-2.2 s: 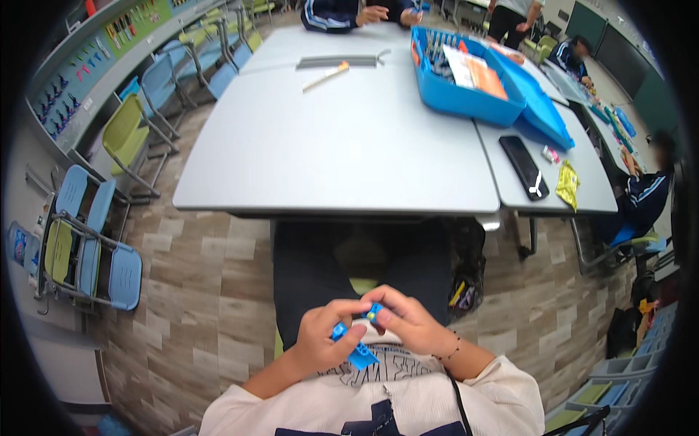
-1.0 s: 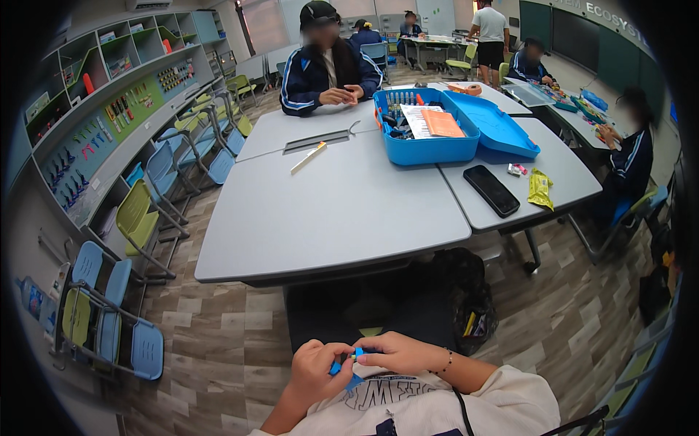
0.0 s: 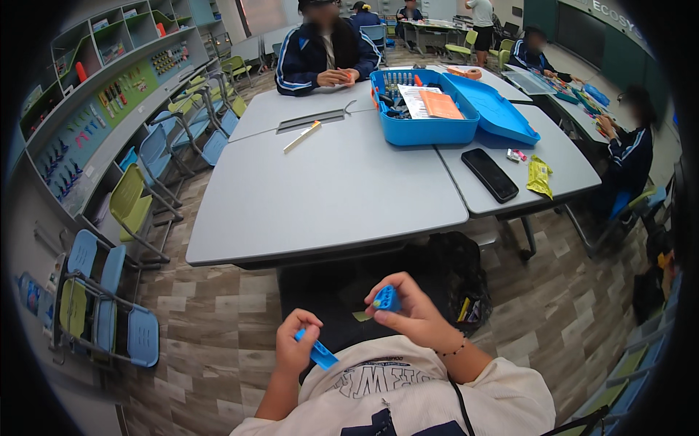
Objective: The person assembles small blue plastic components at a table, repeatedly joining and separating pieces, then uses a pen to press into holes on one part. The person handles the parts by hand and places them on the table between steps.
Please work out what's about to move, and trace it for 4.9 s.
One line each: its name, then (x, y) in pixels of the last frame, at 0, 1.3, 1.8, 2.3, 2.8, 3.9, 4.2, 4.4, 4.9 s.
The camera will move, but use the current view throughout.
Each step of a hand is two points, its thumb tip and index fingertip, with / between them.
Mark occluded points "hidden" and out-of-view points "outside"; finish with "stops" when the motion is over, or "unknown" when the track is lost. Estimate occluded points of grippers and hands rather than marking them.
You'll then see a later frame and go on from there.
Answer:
blue plastic part with yellow pin: (384, 299) (433, 304) (494, 262) (425, 251) (362, 293) (327, 320) (327, 325) (326, 332) (345, 335)
curved blue plastic panel: (317, 350) (320, 328) (322, 328) (327, 331) (344, 335) (322, 354) (322, 357) (319, 361) (329, 366)
left hand: (319, 327)/(319, 324) (323, 315)/(328, 317) (325, 315)/(331, 317) (333, 318)/(338, 316) (350, 309)/(338, 307) (315, 327)/(315, 324) (312, 332)/(311, 333) (308, 338)/(309, 340) (322, 344)/(321, 346)
right hand: (374, 318)/(373, 296) (416, 319)/(409, 287) (523, 272)/(485, 265) (440, 249)/(420, 256) (348, 302)/(348, 303) (335, 337)/(333, 312) (334, 341)/(331, 315) (330, 348)/(327, 321) (339, 348)/(336, 327)

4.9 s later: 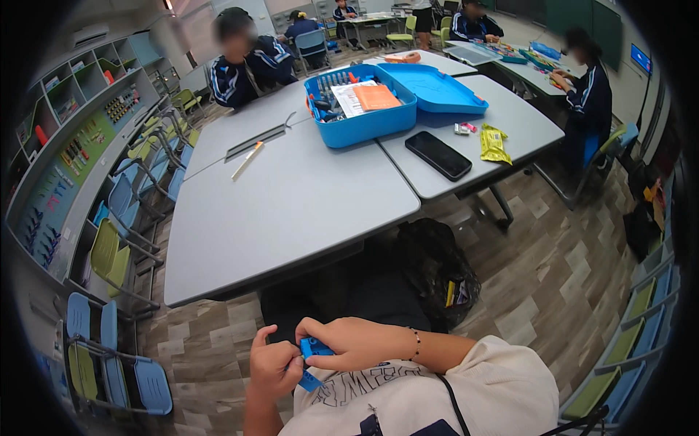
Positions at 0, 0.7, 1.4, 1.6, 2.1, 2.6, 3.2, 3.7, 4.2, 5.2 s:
blue plastic part with yellow pin: (315, 348) (334, 323) (338, 326) (338, 324) (326, 314) (316, 296) (295, 318) (282, 319) (279, 332) (299, 356)
curved blue plastic panel: (308, 380) (313, 346) (317, 348) (318, 350) (316, 347) (316, 342) (310, 347) (300, 340) (332, 306) (328, 338)
small silver-white packet: (461, 129) (461, 129) (429, 100) (386, 94) (389, 102) stops
left hand: (296, 360)/(296, 362) (309, 324)/(309, 331) (314, 327)/(317, 332) (315, 327)/(314, 335) (311, 325)/(310, 329) (310, 316)/(301, 301) (289, 321)/(297, 316) (273, 326)/(280, 321) (269, 333)/(278, 326) (317, 359)/(302, 342)
right hand: (309, 362)/(304, 342) (466, 138)/(460, 130) (433, 102)/(432, 104) (392, 88)/(400, 86) (325, 320)/(310, 300) (319, 307)/(313, 290) (309, 324)/(300, 305) (302, 352)/(303, 338) (332, 302)/(328, 299) (323, 350)/(312, 335)

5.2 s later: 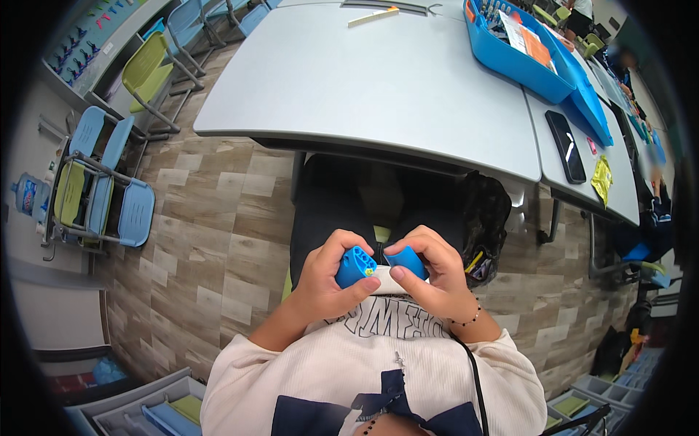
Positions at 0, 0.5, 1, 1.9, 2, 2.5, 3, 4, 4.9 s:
curved blue plastic panel: (405, 263) (403, 281) (397, 284) (378, 280) (378, 283) (376, 279) (377, 271) (463, 64) (461, 25)
left hand: (378, 281)/(366, 251) (389, 290)/(376, 242) (382, 292)/(376, 252) (371, 277)/(367, 254) (370, 277)/(367, 254) (359, 276)/(367, 254) (363, 270)/(367, 249) (360, 268)/(366, 248) (365, 264)/(368, 243)
right hand: (391, 274)/(387, 249) (394, 290)/(390, 273) (390, 293)/(383, 279) (379, 286)/(378, 278) (377, 288)/(376, 279) (369, 288)/(369, 272) (371, 281)/(374, 270) (456, 58)/(456, 36) (471, 33)/(464, 5)

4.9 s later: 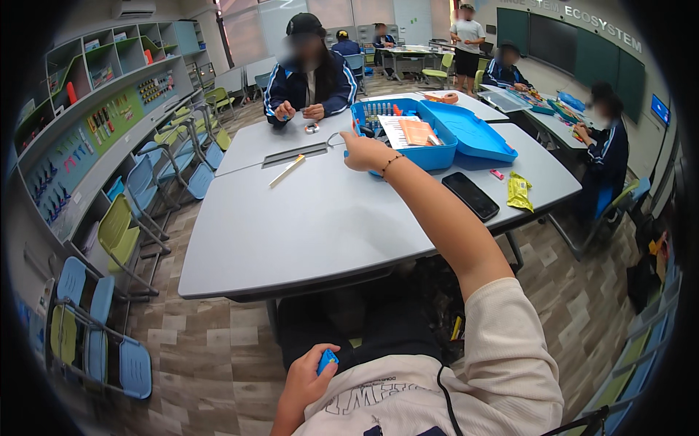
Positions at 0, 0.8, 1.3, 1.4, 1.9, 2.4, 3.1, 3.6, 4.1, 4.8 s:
blue plastic part with yellow pin: (327, 361) (325, 358) (328, 359) (327, 359) (326, 363) (325, 363) (318, 348) (324, 347) (327, 359) (340, 367)
curved blue plastic panel: (347, 154) (343, 158) (346, 161) (348, 159) (350, 160) (368, 171) (335, 256) (349, 347) (355, 350) (362, 373)
left hand: (336, 364)/(334, 350) (333, 362)/(333, 347) (329, 360)/(338, 354) (329, 361)/(337, 354) (329, 361)/(332, 362) (327, 362)/(329, 362) (320, 347)/(326, 350) (325, 350)/(330, 348) (339, 364)/(334, 347) (352, 378)/(345, 347)
right hand: (356, 158)/(345, 134) (352, 164)/(338, 136) (357, 169)/(343, 138) (359, 167)/(346, 136) (358, 167)/(347, 137) (372, 177)/(365, 148) (335, 265)/(314, 230) (342, 359)/(337, 350) (348, 358)/(343, 347) (365, 375)/(355, 368)

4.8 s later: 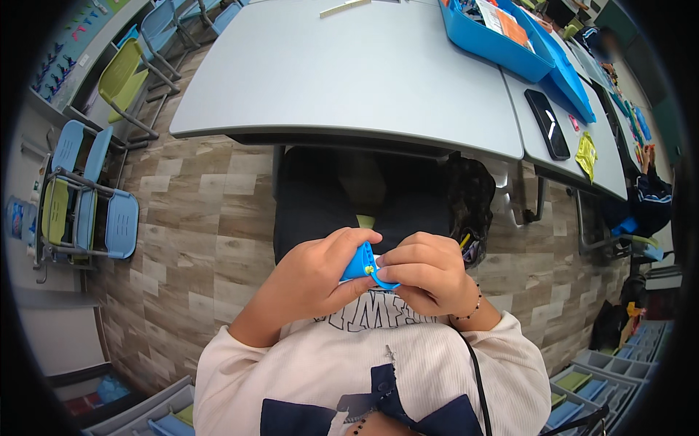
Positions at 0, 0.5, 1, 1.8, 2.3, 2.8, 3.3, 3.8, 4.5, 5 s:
blue plastic part with yellow pin: (359, 264) (365, 271) (363, 272) (370, 284) (373, 292) (369, 285) (364, 278) (374, 285) (362, 255) (351, 255)
curved blue plastic panel: (386, 281) (386, 288) (385, 291) (393, 310) (391, 319) (386, 313) (409, 292) (405, 297) (398, 248) (389, 254)
left hand: (369, 281)/(375, 237) (375, 290)/(365, 251) (377, 288)/(360, 249) (384, 311)/(376, 267) (390, 315)/(371, 271) (383, 305)/(366, 267) (378, 297)/(371, 253) (389, 298)/(380, 252) (378, 266)/(369, 243) (369, 261)/(357, 242)
right hand: (387, 283)/(382, 273) (386, 290)/(383, 281) (383, 291)/(376, 279) (390, 306)/(385, 298) (383, 313)/(383, 304) (378, 310)/(377, 296) (400, 300)/(401, 287) (391, 299)/(397, 290) (381, 257)/(379, 247) (375, 249)/(368, 246)

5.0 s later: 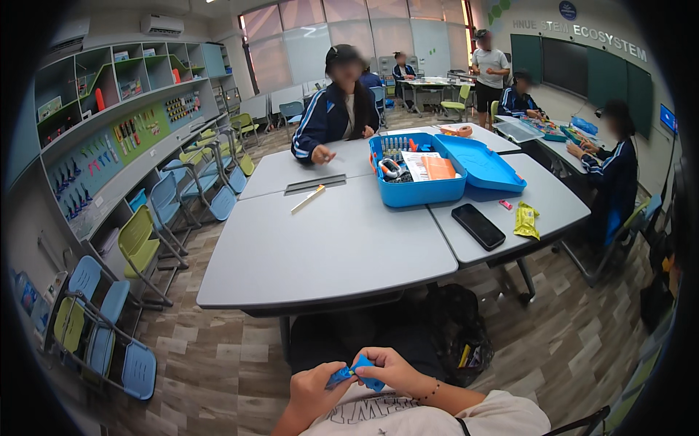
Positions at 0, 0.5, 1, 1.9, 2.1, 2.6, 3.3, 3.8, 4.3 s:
blue plastic part with yellow pin: (340, 377) (342, 376) (343, 375) (285, 296) (286, 285) (320, 258) (354, 257) (351, 262) (343, 268)
curved blue plastic panel: (368, 372) (367, 371) (368, 371) (366, 242) (361, 235) (350, 236) (354, 231) stops
left hand: (355, 380)/(341, 368) (356, 380)/(346, 367) (357, 380)/(346, 366) (292, 308)/(271, 277) (292, 293)/(277, 277) (316, 272)/(313, 263) (349, 271)/(348, 271) (346, 274)/(349, 277) (355, 280)/(339, 253)
right hand: (355, 369)/(351, 369) (356, 372)/(355, 373) (355, 374)/(356, 372) (367, 244)/(364, 240) (361, 239)/(359, 232) (350, 254)/(343, 237) (361, 257)/(353, 240) (358, 262)/(351, 249) (352, 260)/(350, 249)

